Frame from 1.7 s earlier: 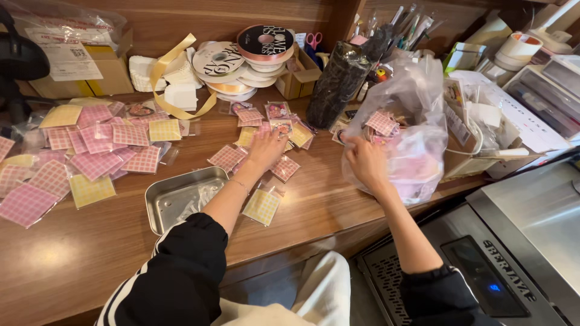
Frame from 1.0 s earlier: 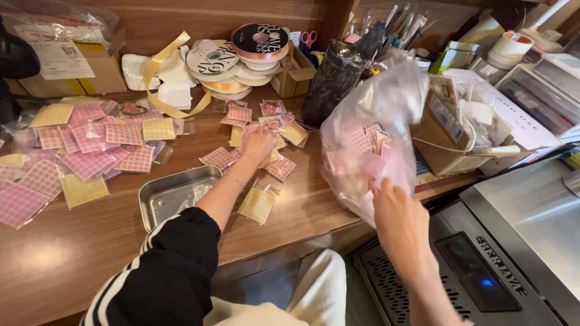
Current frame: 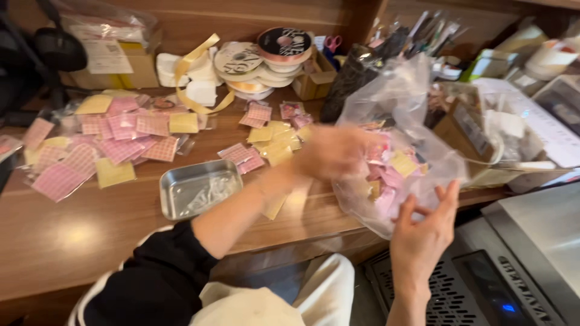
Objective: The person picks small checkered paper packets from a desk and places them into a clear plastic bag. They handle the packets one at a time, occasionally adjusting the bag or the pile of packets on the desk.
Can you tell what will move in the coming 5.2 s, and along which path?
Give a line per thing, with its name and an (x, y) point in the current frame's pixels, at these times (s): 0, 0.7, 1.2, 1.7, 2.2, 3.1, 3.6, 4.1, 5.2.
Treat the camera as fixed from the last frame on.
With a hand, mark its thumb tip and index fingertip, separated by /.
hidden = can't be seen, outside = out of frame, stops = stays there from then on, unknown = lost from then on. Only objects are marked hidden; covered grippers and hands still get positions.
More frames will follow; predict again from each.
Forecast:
clear plastic bag of packets: (394, 154) (389, 152) (391, 154) (393, 155) (384, 155) (384, 155) (384, 155) (384, 155) (380, 166)
handful of yellow checkered packets: (275, 140) (286, 142) (336, 91) (389, 159) (358, 170) (358, 170) (358, 170) (358, 170) hidden
yellow checkered packet: (275, 206) (275, 206) (275, 206) (269, 203) (264, 201) (266, 182) stops
pink checkered packet: (299, 157) (299, 157) (299, 157) (299, 157) (299, 157) (298, 188) (298, 187) hidden (302, 189)
small bunch of pink checkered packets: (241, 158) (241, 158) (241, 158) (241, 158) (251, 173) (254, 157) (248, 148) (244, 152) (244, 152)
left hand: (364, 170)/(379, 156) (280, 152)/(284, 136) (329, 102)/(335, 72) (386, 175)/(396, 134) (272, 191)/(255, 144) (258, 168)/(256, 154) (257, 165)/(256, 160) (285, 182)/(284, 172) (344, 190)/(352, 166)
right hand: (414, 197)/(457, 179) (406, 193)/(445, 177) (420, 200)/(469, 188) (428, 202)/(476, 188) (421, 258)/(423, 229) (296, 206)/(296, 194) (294, 202)/(297, 198) (282, 200)/(306, 172) (423, 189)/(420, 175)

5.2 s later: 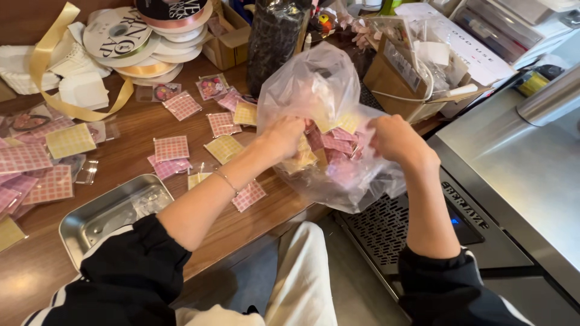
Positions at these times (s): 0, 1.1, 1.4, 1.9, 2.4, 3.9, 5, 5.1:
clear plastic bag of packets: (326, 134) (334, 125) (333, 125) (322, 126) (327, 136) (327, 136) (326, 135) (321, 139)
yellow checkered packet: (199, 179) (199, 179) (199, 179) (199, 179) (199, 179) (259, 218) hidden hidden
pink checkered packet: (247, 195) (247, 195) (247, 195) (247, 195) (230, 200) (241, 195) hidden hidden
small bunch of pink checkered packets: (170, 155) (170, 155) (170, 155) (170, 155) (170, 155) (168, 158) (271, 182) (298, 161)
pink picture packet: hidden (368, 109) (381, 97) hidden hidden hidden hidden hidden
left hand: (296, 168)/(298, 140) (321, 124)/(298, 104) (314, 104)/(292, 77) (350, 184)/(351, 157) (190, 220)/(178, 193) (165, 152)/(170, 142) (279, 173)/(281, 166) (310, 153)/(304, 147)
right hand: (373, 147)/(368, 133) (375, 115)/(375, 113) (385, 100)/(389, 90) (330, 146)/(326, 122) (231, 200)/(227, 193) (270, 206)/(264, 205) (347, 120)/(376, 111) (373, 129)/(379, 125)

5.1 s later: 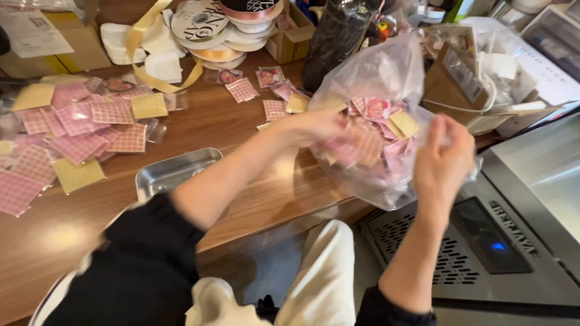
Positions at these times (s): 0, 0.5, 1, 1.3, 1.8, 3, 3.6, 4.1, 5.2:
clear plastic bag of packets: (379, 125) (374, 129) (379, 130) (383, 127) (392, 128) (375, 121) (388, 110) (373, 119) (381, 122)
small bunch of pink checkered packets: (352, 145) (378, 120) (378, 120) (378, 120) hidden hidden hidden hidden hidden
yellow checkered packet: (273, 133) (273, 133) (267, 125) (288, 62) (348, 142) hidden hidden hidden hidden
bunch of pink and yellow packets: (292, 98) (292, 98) (292, 98) (292, 98) (292, 98) (302, 39) (401, 114) hidden hidden
bunch of pink picture packets: (269, 77) (269, 77) (269, 77) (269, 77) (269, 77) (269, 77) (269, 77) (271, 90) (262, 75)
left hand: (363, 140)/(357, 136) (284, 104)/(292, 91) (260, 130)/(274, 115) (304, 81)/(302, 54) (344, 137)/(349, 110) (297, 46)/(297, 29) (397, 137)/(399, 117) (298, 106)/(276, 72) (249, 76)/(244, 62)
right hand: (435, 120)/(440, 119) (406, 144)/(412, 143) (416, 136)/(389, 133) (473, 147)/(419, 137) (511, 144)/(440, 131) (491, 147)/(426, 133) (546, 144)/(492, 117) (449, 137)/(410, 120) (497, 152)/(440, 128)

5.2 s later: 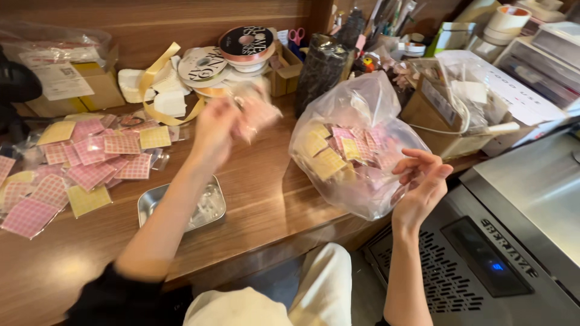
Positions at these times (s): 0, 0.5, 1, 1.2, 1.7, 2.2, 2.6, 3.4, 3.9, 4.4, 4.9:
clear plastic bag of packets: (355, 147) (357, 144) (352, 146) (354, 145) (353, 135) (346, 145) (338, 135) (241, 226) stops
bunch of pink picture packets: (254, 110) (347, 124) hidden hidden hidden hidden hidden hidden hidden hidden hidden
pink checkered packet: (233, 125) (233, 125) (235, 135) (274, 121) hidden hidden hidden hidden hidden hidden hidden
yellow checkered packet: hidden hidden hidden hidden hidden hidden hidden (201, 212) (184, 224) (146, 242) (118, 260)
left hand: (241, 112)/(237, 100) (342, 112)/(340, 125) (243, 143)/(243, 144) (274, 116)/(267, 123) (320, 76)/(326, 62) (335, 136)/(338, 120) (339, 90)/(339, 101) (179, 197)/(181, 180) (168, 220)/(170, 215) (130, 229)/(125, 221) (93, 233)/(95, 228)
right hand: (451, 169)/(405, 150) (467, 175)/(412, 154) (445, 167)/(396, 152) (450, 167)/(399, 151) (406, 158)/(398, 176) (376, 182)/(403, 141) (377, 145)/(399, 95) (216, 185)/(213, 180) (192, 203)/(191, 196) (142, 228)/(131, 227) (102, 242)/(93, 243)

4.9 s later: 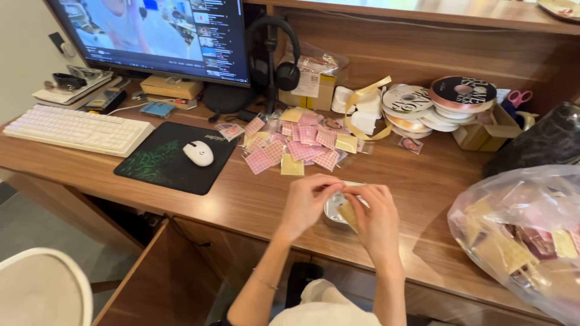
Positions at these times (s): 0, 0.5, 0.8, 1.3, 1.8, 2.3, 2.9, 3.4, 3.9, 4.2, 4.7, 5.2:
yellow checkered packet: (348, 213) (403, 225) (398, 221) (397, 224) (381, 232) (369, 228) (340, 216) (339, 208) (340, 206) (341, 207) (337, 206) (336, 203)
left hand: (341, 186)/(344, 184) (343, 198)/(341, 197) (341, 198)/(338, 198) (343, 197)/(326, 176) (387, 215)/(382, 196) (375, 213)/(373, 192) (340, 197)/(343, 189) (329, 185)/(338, 178) (327, 186)/(336, 185) (326, 185)/(338, 188) (340, 190)/(337, 189) (338, 190)/(333, 186)
right hand: (346, 195)/(342, 193) (424, 204)/(424, 199) (415, 204)/(417, 200) (415, 207)/(417, 201) (399, 210)/(400, 203) (387, 206)/(389, 200) (357, 196)/(356, 185) (355, 190)/(355, 180) (359, 194)/(356, 191) (361, 195)/(357, 193) (357, 200)/(352, 197) (365, 200)/(354, 188)

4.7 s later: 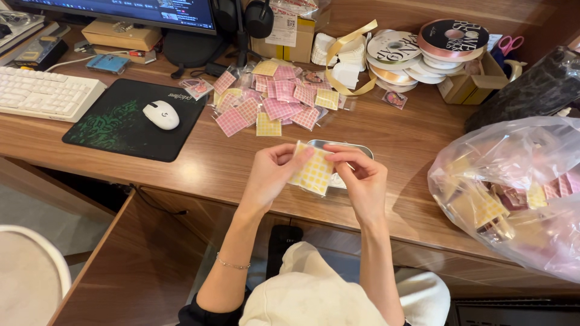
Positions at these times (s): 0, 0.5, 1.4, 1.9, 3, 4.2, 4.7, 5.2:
yellow checkered packet: (313, 169) (311, 165) (325, 156) (398, 173) hidden hidden hidden hidden
yellow checkered packet: (327, 99) (327, 99) (327, 99) (327, 99) (339, 96) (352, 103) (353, 121) (358, 163)
left hand: (314, 151)/(312, 150) (313, 151)/(309, 147) (323, 143)/(322, 136) (408, 153)/(407, 145) (334, 106)/(339, 91) (361, 99)/(356, 91) (350, 123)/(349, 122) (371, 143)/(382, 138)
right hand: (334, 161)/(328, 159) (342, 162)/(330, 149) (340, 154)/(349, 139) (413, 161)/(416, 158) (376, 129)/(376, 126) (384, 128)/(382, 120) (373, 121)/(378, 114) (365, 146)/(367, 139)

